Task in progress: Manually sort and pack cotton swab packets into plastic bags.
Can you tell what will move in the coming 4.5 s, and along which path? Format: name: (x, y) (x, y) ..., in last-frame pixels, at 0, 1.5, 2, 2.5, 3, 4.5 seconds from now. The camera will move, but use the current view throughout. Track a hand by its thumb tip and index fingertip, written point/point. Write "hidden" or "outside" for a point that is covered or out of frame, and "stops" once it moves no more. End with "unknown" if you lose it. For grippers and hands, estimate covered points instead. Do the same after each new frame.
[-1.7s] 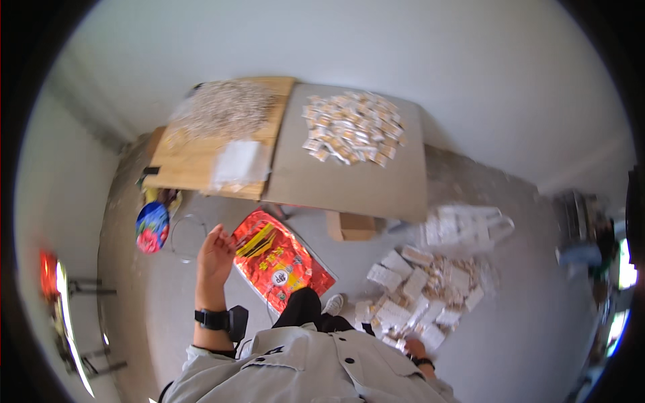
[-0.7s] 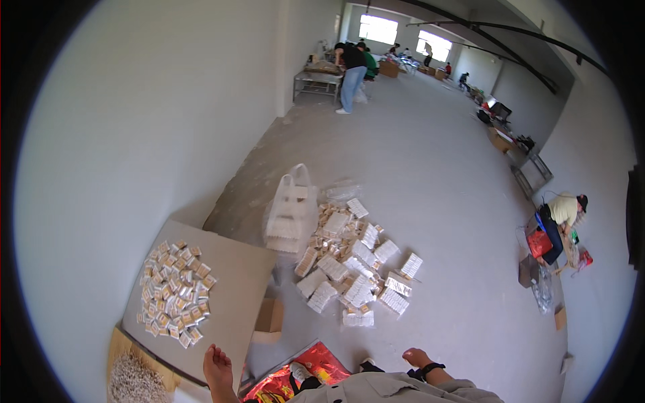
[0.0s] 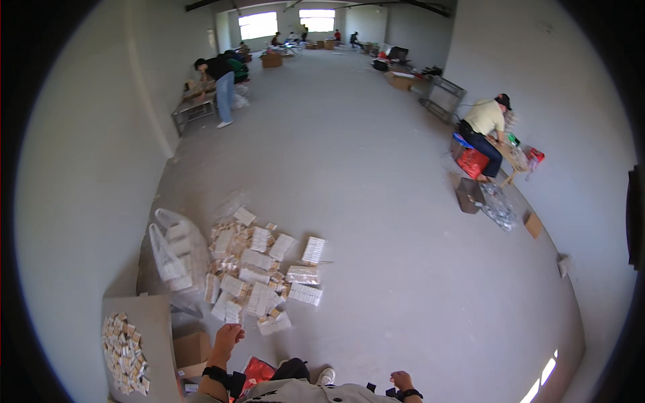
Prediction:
left hand: (236, 327)/(239, 327) (293, 250)/(296, 252) (283, 208)/(283, 208) (277, 164)/(279, 166) (269, 140)/(270, 141) (271, 102)/(271, 104)
right hand: (392, 374)/(391, 376) (395, 187)/(395, 190) (381, 188)/(383, 191) (352, 147)/(353, 150) (342, 134)/(343, 136) (314, 102)/(315, 104)

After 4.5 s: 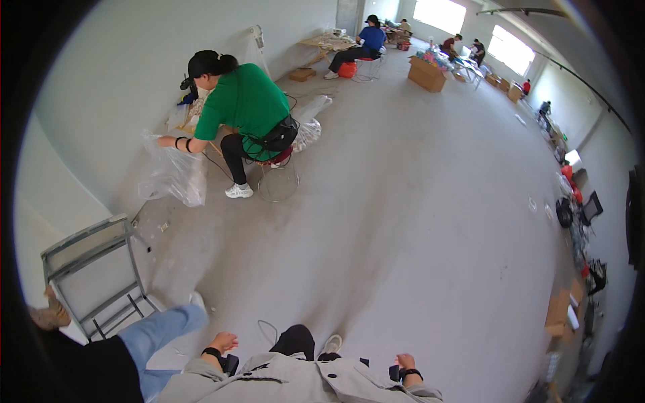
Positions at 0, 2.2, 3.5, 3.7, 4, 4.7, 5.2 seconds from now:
clear plastic bag with swab packets: (307, 129) (310, 113) (338, 209) (327, 230) (314, 279) (309, 279) (284, 260)
left hand: (235, 336)/(236, 338) (401, 154)/(405, 159) (394, 196)/(392, 208) (385, 213)/(383, 234) (348, 262)/(360, 295) (375, 342)/(373, 341) (314, 332)/(305, 325)
right hand: (394, 358)/(394, 360) (341, 132)/(339, 131) (324, 132)/(327, 140) (328, 142)/(331, 150) (327, 141)/(326, 155) (252, 187)/(254, 201) (242, 166)/(232, 175)

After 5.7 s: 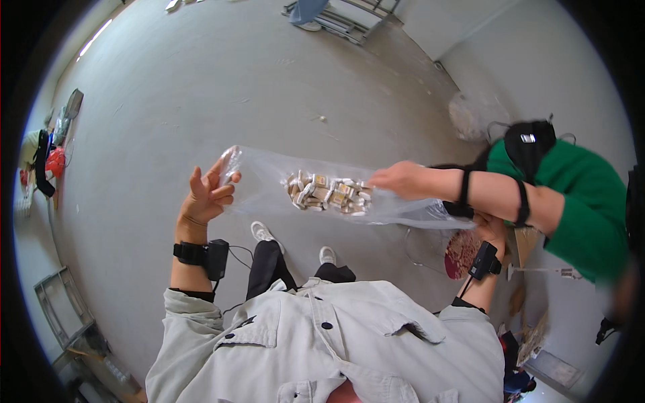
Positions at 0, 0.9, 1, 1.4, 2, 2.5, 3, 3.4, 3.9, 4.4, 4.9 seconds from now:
clear plastic bag with swab packets: (328, 191) (209, 27) (204, 17) outside outside outside outside outside outside outside outside
left hand: (195, 166)/(237, 154) (109, 64)/(136, 56) (108, 56)/(132, 50) (139, 5)/(157, 3) outside (119, 3)/(123, 9) unknown
right hand: (494, 194)/(478, 190) outside outside outside outside outside outside outside outside outside outside

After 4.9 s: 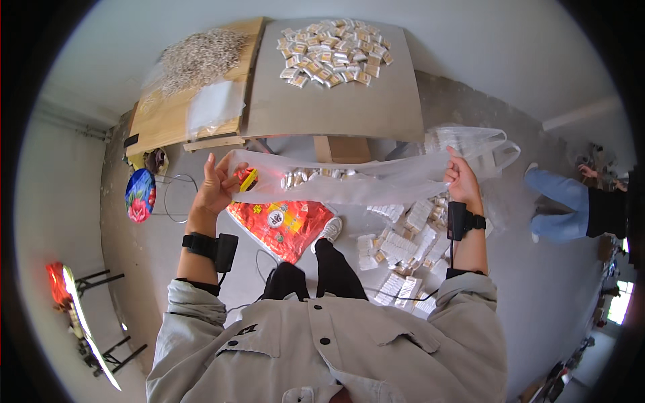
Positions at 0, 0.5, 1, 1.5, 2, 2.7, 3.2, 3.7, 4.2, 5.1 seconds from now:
clear plastic bag with swab packets: (331, 180) (330, 145) (327, 142) (344, 154) (345, 160) (328, 182) (336, 172) (336, 167) (337, 175) (346, 170)
left hand: (210, 153)/(239, 152) (247, 126)/(251, 122) (247, 123)/(249, 125) (325, 145)/(333, 131) (324, 163)/(332, 156) (309, 165)/(306, 157) (305, 187)/(308, 181) (279, 156)/(284, 157) (274, 158)/(279, 157) (273, 173)/(277, 168)
right hand: (453, 159)/(448, 150) (428, 157)/(431, 156) (409, 137)/(419, 138) (410, 130)/(414, 129) (368, 161)/(373, 151) (373, 164)/(374, 159) (371, 182)/(368, 178) (390, 160)/(388, 162) (402, 158)/(398, 153) (375, 177)/(375, 178)

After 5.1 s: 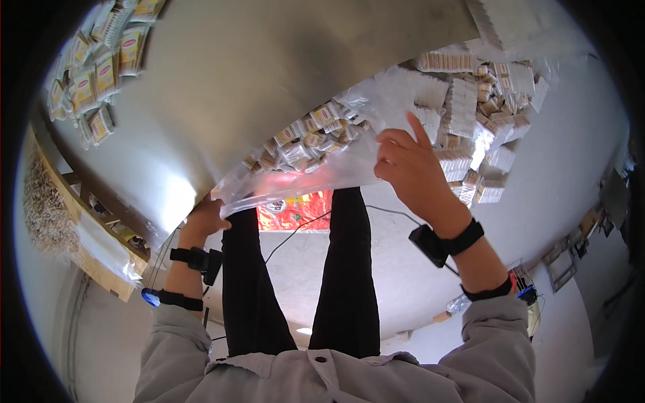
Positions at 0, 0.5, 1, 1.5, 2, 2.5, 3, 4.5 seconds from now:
clear plastic bag with swab packets: (314, 149) (295, 158) (314, 189) (352, 159) (321, 158) (319, 182) (315, 161) (350, 164)
bunch of cotton swab packets: (103, 79) (103, 79) (124, 95) (247, 142) hidden hidden hidden hidden
bunch of cotton swab packets: hidden hidden (137, 1) (137, 1) (137, 1) (186, 9) (302, 151) hidden
bunch of cotton swab packets: hidden hidden hidden hidden hidden (95, 29) (95, 29) (247, 118)
left hand: (225, 224)/(221, 205) (280, 231)/(295, 216) (98, 97)/(69, 105) (298, 158)/(279, 114) (252, 179)/(235, 154) (275, 39)/outside (325, 213)/(338, 187) (310, 160)/(290, 96)
right hand: (385, 177)/(388, 180) (346, 174)/(362, 169) (387, 183)/(365, 180) (385, 175)/(363, 164) (392, 176)/(370, 161) (394, 191)/(367, 177) (386, 175)/(361, 163) (396, 185)/(371, 172)

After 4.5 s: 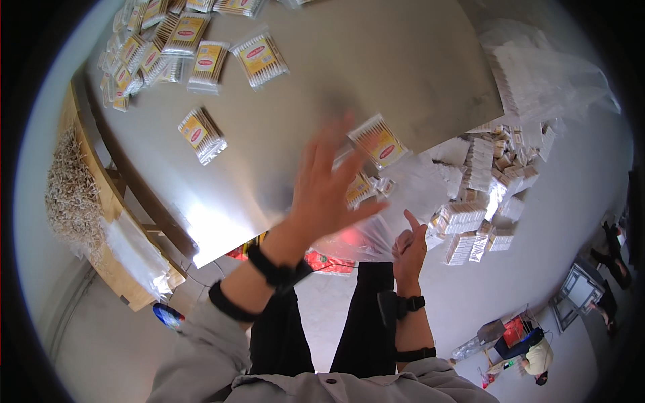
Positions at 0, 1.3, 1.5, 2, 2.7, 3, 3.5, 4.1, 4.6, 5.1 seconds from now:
clear plastic bag with swab packets: (388, 207) (377, 208) (366, 215) (383, 217) (373, 235) (365, 227) (386, 205) (374, 194) (364, 211) (361, 220)
bunch of cotton swab packets: (230, 58) (345, 189) hidden hidden hidden hidden hidden hidden hidden hidden
bunch of cotton swab packets: hidden (159, 55) (159, 55) (159, 55) (182, 78) (267, 106) (349, 173) hidden hidden hidden
yellow-label cotton swab packet: hidden (210, 19) (210, 19) (210, 19) (262, 72) (362, 85) (401, 93) (398, 91) hidden hidden
yellow-label cotton swab packet: hidden hidden hidden outside (276, 29) (302, 40) stops
bunch of cotton swab packets: hidden hidden hidden hidden hidden hidden hidden outside outside (261, 16)
left hand: (373, 199)/(372, 147) (348, 220)/(362, 191) (304, 204)/(285, 174) (358, 239)/(365, 212) (206, 98)/(173, 74) (285, 146)/(259, 98) (340, 220)/(354, 197) (410, 114)/(433, 72) (320, 134)/(301, 79) (303, 38)/outside
right hand: (426, 225)/(404, 214) (420, 221)/(399, 211) (429, 226)/(406, 216) (425, 234)/(405, 222) (425, 237)/(405, 227) (424, 228)/(404, 218) (426, 220)/(403, 208) (424, 227)/(400, 216) (429, 236)/(405, 225) (417, 236)/(394, 227)

